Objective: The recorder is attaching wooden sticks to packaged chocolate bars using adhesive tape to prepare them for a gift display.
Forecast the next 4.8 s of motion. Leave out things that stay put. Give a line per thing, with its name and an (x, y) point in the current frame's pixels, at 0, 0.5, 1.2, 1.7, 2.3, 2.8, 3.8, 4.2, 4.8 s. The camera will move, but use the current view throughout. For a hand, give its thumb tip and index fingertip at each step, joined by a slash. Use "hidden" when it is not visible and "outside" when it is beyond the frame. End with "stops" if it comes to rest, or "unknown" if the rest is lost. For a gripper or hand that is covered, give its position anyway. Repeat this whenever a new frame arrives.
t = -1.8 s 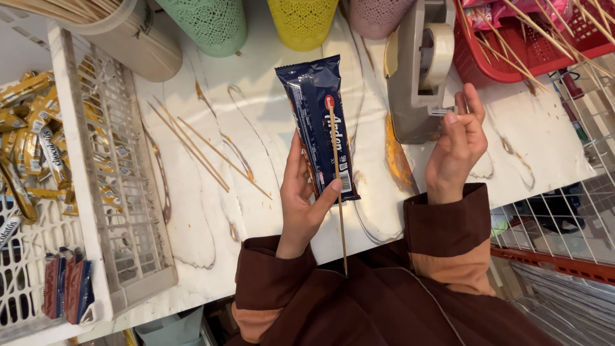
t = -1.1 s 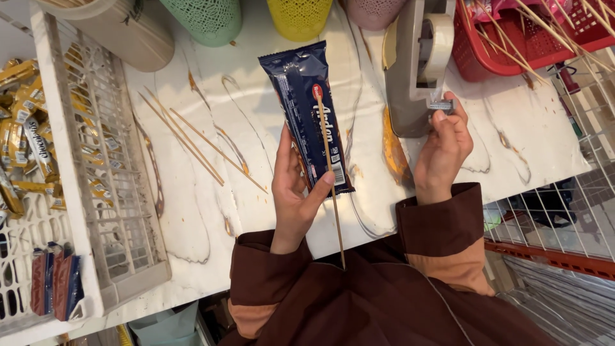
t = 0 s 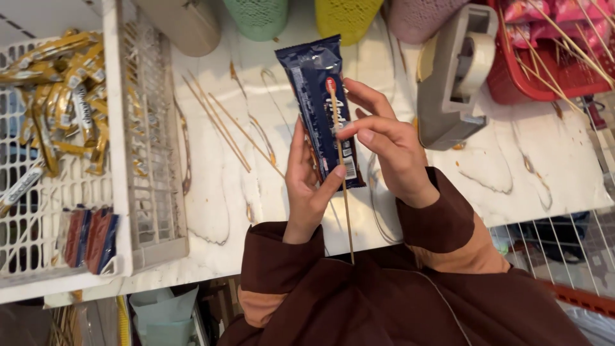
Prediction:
blue and brown Arden chocolate bar: (322, 113) (297, 118) (295, 123) (306, 127) (281, 121) (284, 129) (300, 118) (304, 97) (415, 74)
thin wooden stick: (343, 175) (329, 179) (323, 181) (316, 192) (319, 179) (318, 185) (329, 175) (333, 164) (352, 230)
left hand: (341, 166)/(301, 115) (325, 169)/(286, 122) (315, 152)/(287, 127) (314, 154)/(298, 123) (312, 149)/(283, 126) (303, 144)/(291, 133) (320, 153)/(296, 121) (326, 149)/(291, 115) (393, 162)/(393, 114)
right hand: (364, 134)/(345, 135) (333, 143)/(317, 141) (344, 158)/(314, 138) (338, 159)/(311, 122) (310, 141)/(313, 72) (313, 138)/(318, 87) (328, 113)/(331, 72) (337, 148)/(338, 118) (393, 137)/(386, 110)

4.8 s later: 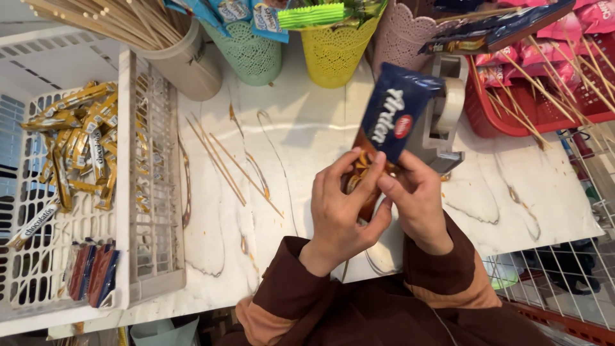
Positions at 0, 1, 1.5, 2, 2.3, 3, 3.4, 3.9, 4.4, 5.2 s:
blue and brown Arden chocolate bar: (386, 136) (597, 79) outside outside outside outside stops
thin wooden stick: (347, 266) (433, 182) (517, 77) outside hidden hidden hidden hidden hidden hidden
Arden chocolate bar on a stick: (500, 29) (493, 21) outside outside outside outside outside (514, 15) (516, 35) (510, 10)
left hand: (385, 200)/(381, 157) (451, 47)/(458, 11) (455, 13)/outside (457, 9)/outside (452, 18)/outside (453, 17)/outside (455, 34)/outside (453, 48)/(471, 17) (457, 70)/(476, 41) (441, 49)/(473, 5)
right hand: (385, 175)/(379, 149) (557, 115)/(558, 89) outside outside outside (488, 3)/outside (465, 29)/outside (458, 45)/(481, 18) (470, 59)/(493, 33) (475, 37)/(485, 21)

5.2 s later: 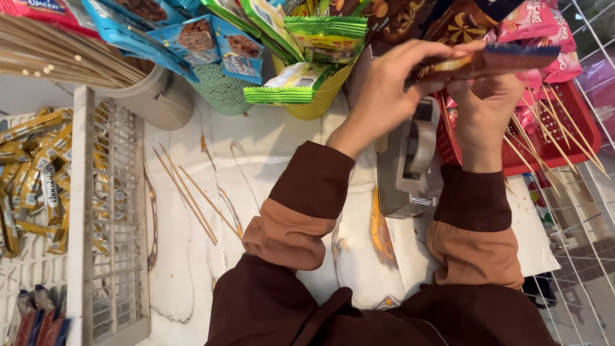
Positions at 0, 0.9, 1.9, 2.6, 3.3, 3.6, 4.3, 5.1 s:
Arden chocolate bar on a stick: (480, 63) (472, 41) (442, 29) (439, 38) (443, 79) (447, 74) (453, 84) (453, 24)
left hand: (415, 85)/(445, 48) (426, 66)/(431, 35) (414, 54)/(416, 25) (411, 61)/(417, 34) (413, 93)/(415, 62) (404, 115)/(390, 58) (380, 103)/(387, 58) (391, 101)/(372, 53)
right hand: (448, 77)/(458, 61) (439, 59)/(457, 39) (408, 83)/(427, 40) (405, 80)/(416, 55) (414, 95)/(422, 69) (418, 84)/(423, 64) (424, 82)/(437, 73) (443, 26)/(479, 4)

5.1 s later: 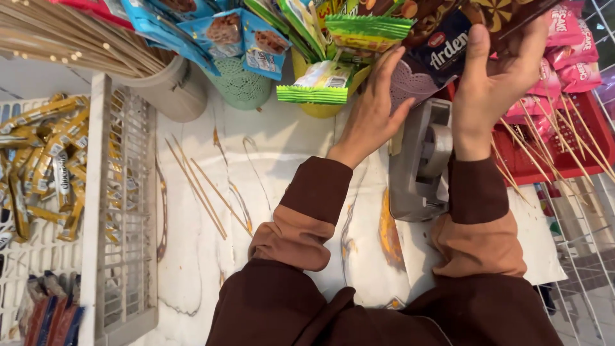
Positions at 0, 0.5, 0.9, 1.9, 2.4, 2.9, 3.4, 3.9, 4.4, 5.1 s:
Arden chocolate bar on a stick: (485, 24) (457, 25) (437, 8) hidden hidden hidden hidden hidden hidden hidden
blue and brown Arden chocolate bar: hidden hidden hidden hidden outside (109, 322) (69, 317) (183, 218) (194, 196) (207, 180)
left hand: (412, 99)/(398, 49) (412, 96)/(395, 37) (406, 99)/(413, 50) (294, 166)/(292, 147) (173, 305)/(176, 289) (187, 304)/(186, 288) (185, 244)/(205, 230) (208, 235)/(219, 198) (205, 212)/(208, 191) (215, 195)/(197, 172)
right hand: (475, 25)/(514, 5) (467, 14)/(498, 10) (444, 23)/outside (324, 189)/(328, 175) (76, 318)/(71, 307) (94, 295)/(98, 283) (116, 232)/(119, 237) (181, 130)/(188, 137) (143, 49)/(144, 46) (258, 203)/(258, 189)

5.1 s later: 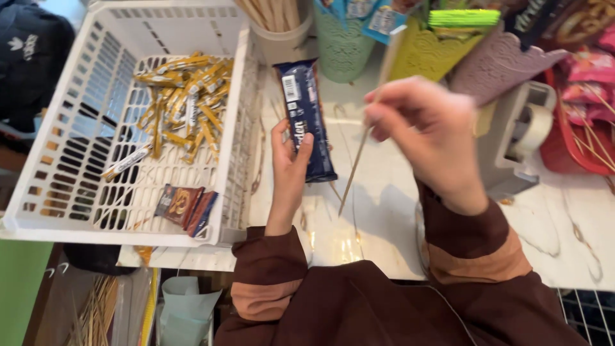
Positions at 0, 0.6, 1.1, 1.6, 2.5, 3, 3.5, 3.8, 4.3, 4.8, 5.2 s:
blue and brown Arden chocolate bar: (305, 121) (400, 130) (413, 138) (440, 149) (437, 152) (435, 153) (431, 149) (430, 149) (425, 149) (412, 145) (403, 146)
thin wooden stick: (368, 125) (407, 188) (412, 196) (436, 208) (434, 210) (433, 210) (431, 208) (429, 209) (425, 207) (412, 204) (401, 204)
left hand: (308, 135)/(294, 119) (410, 177)/(382, 123) (412, 181)/(394, 130) (439, 194)/(422, 143) (437, 195)/(420, 148) (436, 196)/(418, 148) (432, 193)/(413, 146) (431, 194)/(410, 146) (426, 194)/(406, 147) (414, 188)/(393, 139) (405, 187)/(386, 140)
right hand: (372, 110)/(373, 100) (410, 160)/(414, 155) (420, 165)/(426, 164) (529, 169)/(534, 167) (536, 170)/(523, 170) (518, 186)/(505, 190) (511, 186)/(499, 190) (511, 186)/(500, 190) (512, 199)/(495, 200) (482, 168)/(430, 177) (460, 161)/(406, 168)

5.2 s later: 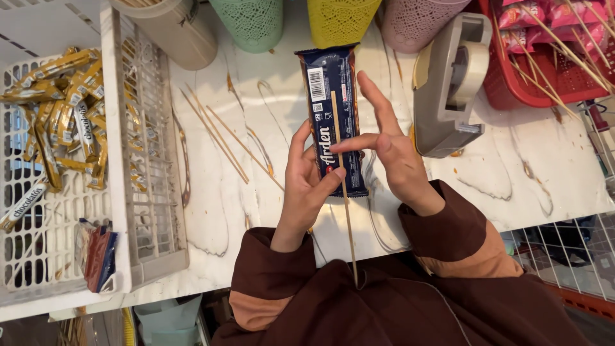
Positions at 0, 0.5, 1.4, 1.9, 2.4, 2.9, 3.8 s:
blue and brown Arden chocolate bar: (332, 122) (337, 129) (323, 129) (322, 131) (319, 141) (320, 138) (305, 138)
thin wooden stick: (344, 187) (342, 191) (335, 191) (334, 191) (332, 196) (333, 194) (321, 190)
left hand: (343, 168)/(314, 117) (341, 162)/(317, 123) (330, 161)/(306, 127) (328, 163)/(305, 132) (315, 153)/(308, 144) (316, 154)/(310, 134) (306, 153)/(300, 143)
right hand: (388, 136)/(338, 149) (391, 144)/(338, 155) (336, 173)/(360, 73) (330, 148)/(341, 96) (332, 156)/(342, 106) (335, 158)/(348, 97) (322, 179)/(338, 108)

